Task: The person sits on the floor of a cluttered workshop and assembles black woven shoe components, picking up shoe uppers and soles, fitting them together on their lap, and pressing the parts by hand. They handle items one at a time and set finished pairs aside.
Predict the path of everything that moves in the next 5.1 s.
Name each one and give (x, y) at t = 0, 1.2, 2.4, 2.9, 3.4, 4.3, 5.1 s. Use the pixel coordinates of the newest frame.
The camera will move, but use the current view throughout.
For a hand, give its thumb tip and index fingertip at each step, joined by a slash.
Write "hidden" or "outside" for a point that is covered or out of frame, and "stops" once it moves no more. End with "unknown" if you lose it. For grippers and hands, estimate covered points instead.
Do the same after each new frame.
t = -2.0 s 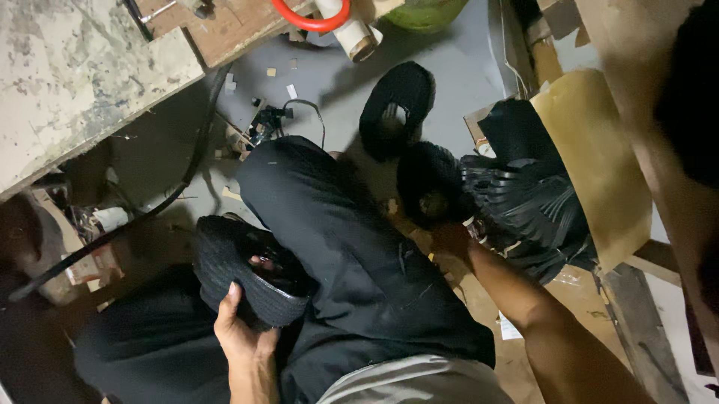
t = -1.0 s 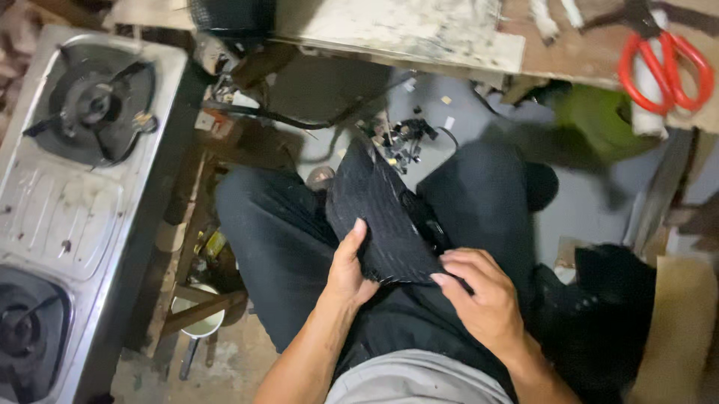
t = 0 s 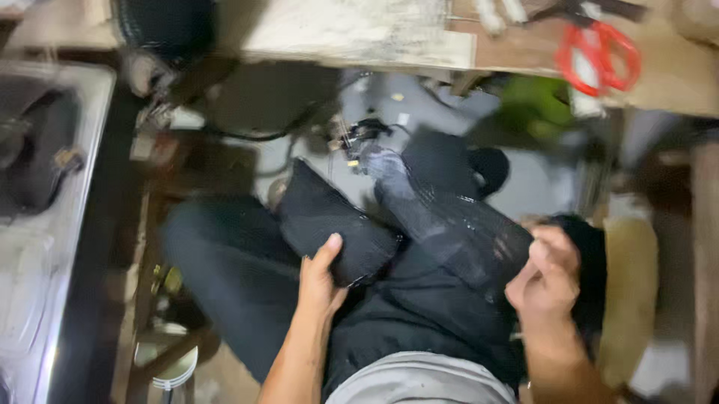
stack of black knit shoe uppers: (335, 228) (312, 251) (337, 229) (371, 216) (316, 214) (324, 239) (320, 244)
black knit shoe upper: (449, 224) (467, 269) (475, 251) hidden hidden hidden hidden
black knit shoe upper: hidden hidden hidden hidden (420, 232) (545, 212) (480, 188)
left hand: (334, 238)/(337, 222) (305, 257)/(312, 248) (325, 226)/(335, 221) (353, 223)/(370, 210) (338, 219)/(350, 205) (313, 233)/(335, 222) (312, 239)/(327, 231)
right hand: (538, 244)/(526, 234) (452, 310)/(457, 302) (475, 252)/(469, 245) (430, 256)/(433, 232) (531, 231)/(501, 252) (606, 263)/(594, 254) (446, 213)/(446, 205)

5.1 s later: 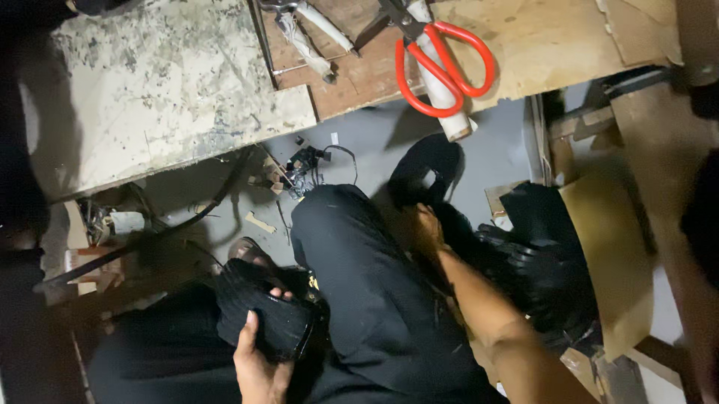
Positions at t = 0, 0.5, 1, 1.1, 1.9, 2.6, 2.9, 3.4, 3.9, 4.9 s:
stack of black knit shoe uppers: (264, 312) (272, 303) (276, 303) (278, 303) (282, 301) (283, 293) (283, 292) (284, 296) (285, 295) (264, 266)
black knit shoe upper: (425, 180) (425, 180) (429, 178) (425, 176) (423, 175) (421, 171) (416, 168) (419, 171) (422, 173) (424, 174)
left hand: (251, 313)/(270, 294) (260, 305)/(280, 289) (264, 305)/(282, 289) (264, 304)/(282, 287) (269, 300)/(288, 286) (281, 296)/(291, 288) (284, 294)/(293, 285) (285, 297)/(290, 292) (286, 296)/(289, 295) (258, 279)/(287, 255)
right hand: (399, 217)/(398, 208) (404, 225)/(403, 209) (412, 210)/(408, 203) (406, 217)/(404, 210) (397, 178)/(410, 181) (398, 167)/(401, 172) (399, 170)/(402, 172) (395, 171)/(403, 163) (388, 215)/(385, 187) (340, 292)/(332, 252)

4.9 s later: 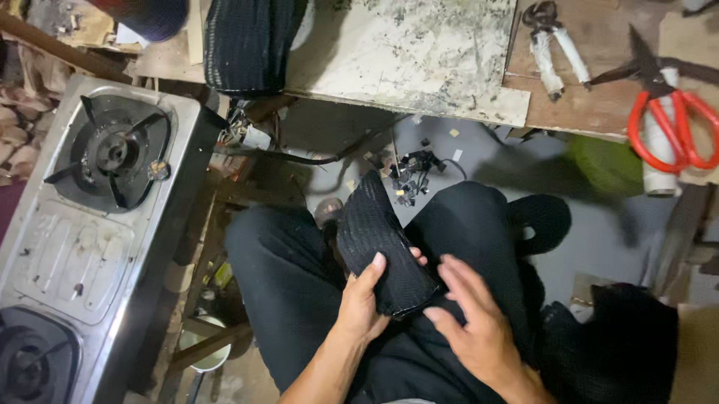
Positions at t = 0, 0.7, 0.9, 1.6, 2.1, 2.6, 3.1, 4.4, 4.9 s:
stack of black knit shoe uppers: (382, 247) (343, 286) (311, 257) (324, 266) (345, 295) (358, 298) (355, 297) (379, 278) (402, 291)
black knit shoe upper: hidden (400, 279) (396, 273) (416, 272) (534, 338) (509, 331) (507, 327) hidden hidden
left hand: (375, 255)/(403, 248) (334, 241)/(377, 231) (297, 249)/(348, 226) (309, 252)/(343, 237) (318, 271)/(349, 258) (342, 271)/(364, 262) (336, 272)/(359, 262) (350, 273)/(395, 267) (398, 307)/(401, 281)
right hand: (439, 306)/(450, 267) (525, 326)/(495, 312) (513, 318)/(493, 322) (525, 301)/(500, 314) (553, 372)/(550, 364) (503, 387)/(496, 371) (502, 382)/(502, 371) (422, 315)/(429, 299) (458, 305)/(450, 295)

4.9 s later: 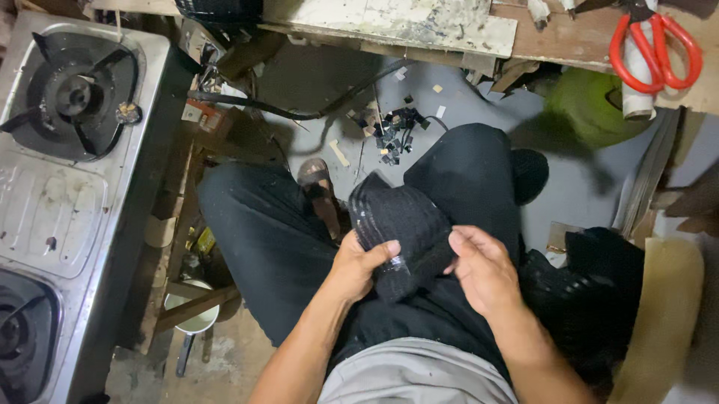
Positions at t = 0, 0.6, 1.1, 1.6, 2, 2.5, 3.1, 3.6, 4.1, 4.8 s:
stack of black knit shoe uppers: (399, 233) (392, 241) (350, 208) (340, 208) (354, 225) (338, 241) (347, 243) (348, 245) (345, 241) (393, 220)
black knit shoe upper: hidden hidden (493, 181) (417, 220) (433, 199) (544, 248) (490, 276) (486, 270) (485, 263) (535, 233)
left hand: (396, 246)/(398, 224) (380, 247)/(391, 227) (348, 205)/(351, 193) (355, 213)/(364, 197) (352, 216)/(360, 198) (319, 235)/(331, 221) (328, 235)/(336, 227) (331, 236)/(338, 228) (327, 230)/(334, 225) (359, 215)/(380, 207)
right hand: (454, 243)/(445, 235) (445, 245)/(435, 236) (576, 242)/(555, 226) (510, 242)/(481, 236) (508, 238)/(496, 232) (571, 305)/(562, 299) (485, 323)/(485, 319) (481, 293)/(481, 289) (475, 258)/(476, 255) (514, 249)/(512, 235)

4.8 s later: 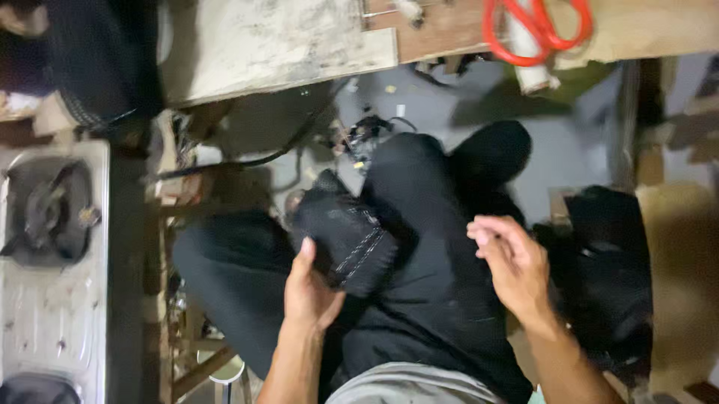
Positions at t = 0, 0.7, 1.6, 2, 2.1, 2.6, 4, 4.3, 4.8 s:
stack of black knit shoe uppers: (346, 238) (319, 243) (282, 258) (283, 256) (297, 259) (316, 265) (322, 280) (378, 269) (377, 272)
black knit shoe upper: hidden (410, 200) (360, 253) (358, 249) (381, 257) outside outside hidden hidden
left hand: (306, 244)/(332, 227) (290, 236)/(320, 216) (297, 256)/(302, 231) (296, 254)/(302, 231) (291, 254)/(300, 232) (288, 246)/(298, 230) (282, 271)/(317, 250) (342, 256)/(382, 240) (357, 262)/(372, 250)
right hand: (476, 236)/(473, 220) (489, 244)/(463, 227) (455, 253)/(432, 270) (456, 260)/(435, 272) (478, 271)/(458, 278) outside outside (496, 308)/(512, 270) (420, 305)/(416, 299)

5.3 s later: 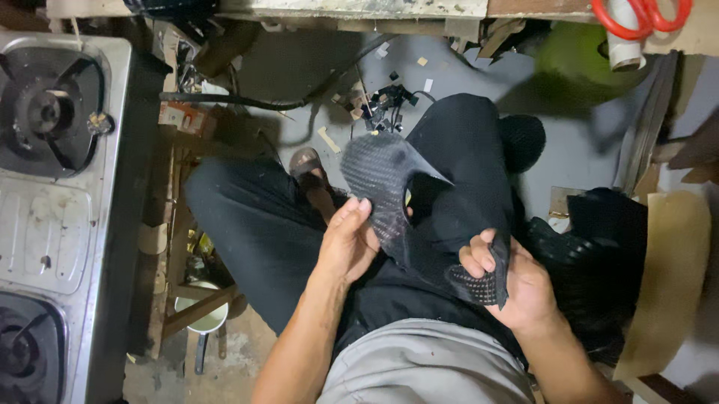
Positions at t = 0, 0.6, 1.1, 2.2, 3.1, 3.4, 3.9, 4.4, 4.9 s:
stack of black knit shoe uppers: (410, 219) (411, 232) (423, 248) outside hidden hidden hidden hidden hidden
thick stack of black knit shoe uppers: (171, 9) (171, 9) (171, 9) (171, 9) (171, 9) outside (381, 14) (402, 197) (362, 186)
left hand: (366, 201)/(389, 189) (351, 208)/(377, 194) (341, 205)/(362, 197) (336, 227)/(351, 211) (259, 82)/(205, 37) outside (349, 157)/(370, 127) (300, 222)/(319, 196) (364, 224)/(392, 195)
right hand: (507, 250)/(490, 245) (499, 238)/(472, 241) (515, 260)/(497, 254) outside (494, 276)/(498, 255) (452, 264)/(452, 239) (445, 265)/(450, 246) (409, 288)/(409, 232) (413, 266)/(421, 222)

